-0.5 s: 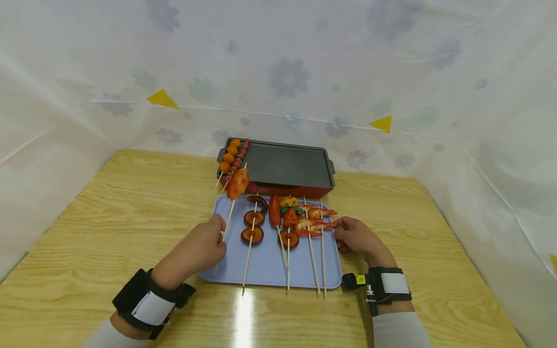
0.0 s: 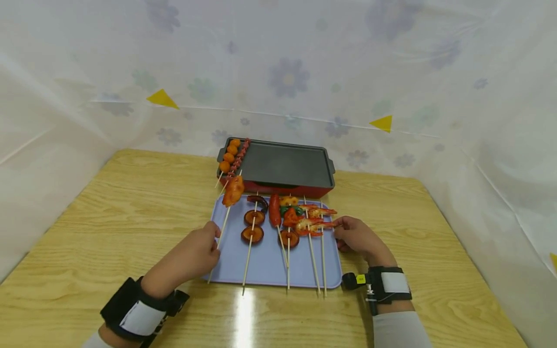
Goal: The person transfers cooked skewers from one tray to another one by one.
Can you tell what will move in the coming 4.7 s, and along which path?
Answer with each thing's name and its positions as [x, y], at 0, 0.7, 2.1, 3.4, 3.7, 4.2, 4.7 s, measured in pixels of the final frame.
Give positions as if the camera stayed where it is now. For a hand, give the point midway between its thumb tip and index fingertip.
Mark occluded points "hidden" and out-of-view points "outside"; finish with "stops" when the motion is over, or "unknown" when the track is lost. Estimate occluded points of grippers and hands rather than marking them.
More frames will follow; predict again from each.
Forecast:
chicken wing skewer: [231, 197] [234, 210] [241, 216] stops
left hand: [223, 244] [223, 255] [230, 261] [241, 221] [234, 205] [232, 181] [228, 180]

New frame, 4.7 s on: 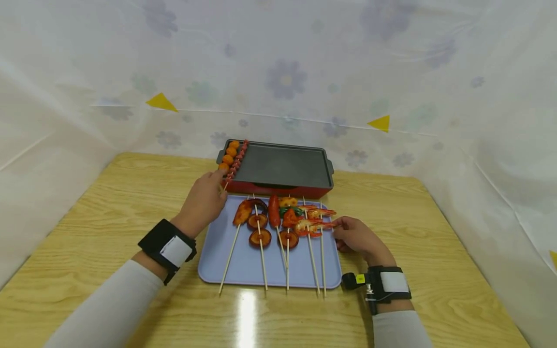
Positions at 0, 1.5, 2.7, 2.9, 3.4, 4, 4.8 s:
skewer of small red meat pieces: [236, 164] [234, 159] [239, 152] [237, 154] [238, 160] [233, 171] [228, 195]
left hand: [227, 181] [227, 199] [231, 193] [229, 196] [227, 208] [222, 222] [215, 244]

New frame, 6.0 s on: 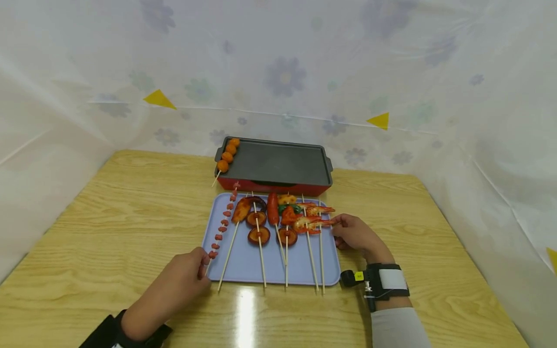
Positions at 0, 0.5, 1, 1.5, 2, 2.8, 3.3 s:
left hand: [208, 273] [210, 276] [221, 270] [234, 256] [226, 226] [218, 168] [218, 174]

